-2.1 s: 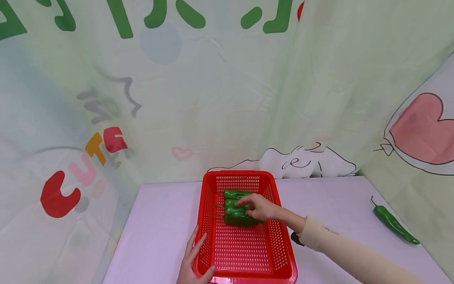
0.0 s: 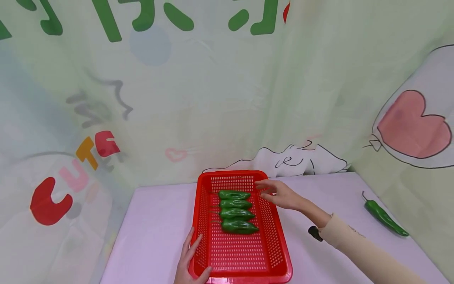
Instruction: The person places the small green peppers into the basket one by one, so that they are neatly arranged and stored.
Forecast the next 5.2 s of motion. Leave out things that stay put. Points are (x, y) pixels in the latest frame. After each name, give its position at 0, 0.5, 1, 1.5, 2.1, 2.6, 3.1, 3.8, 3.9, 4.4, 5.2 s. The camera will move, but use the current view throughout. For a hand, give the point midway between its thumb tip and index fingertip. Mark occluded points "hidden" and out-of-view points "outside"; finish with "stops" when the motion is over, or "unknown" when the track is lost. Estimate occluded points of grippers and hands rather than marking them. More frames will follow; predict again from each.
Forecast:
long green pepper: (384, 218) (384, 218) (384, 218) (384, 218) (384, 218) (382, 215) (377, 214) (360, 206) (356, 205) (332, 198) (303, 189)
right hand: (268, 190) (301, 182) (349, 184) (376, 194) (389, 203) (387, 207) (382, 206) (364, 197) (359, 196) (335, 191) (308, 182)

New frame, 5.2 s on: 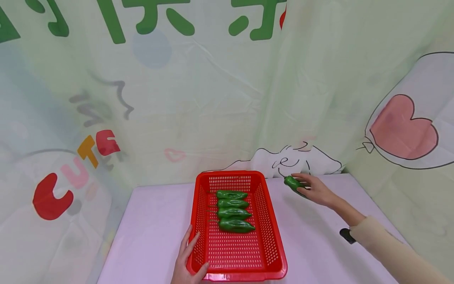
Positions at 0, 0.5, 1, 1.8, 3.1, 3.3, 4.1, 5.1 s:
long green pepper: (298, 187) (273, 184) (248, 194) (231, 220) (230, 229) (226, 236) (231, 238) (231, 242)
right hand: (303, 182) (279, 181) (253, 190) (233, 216) (233, 228) (229, 234) (231, 240) (230, 239)

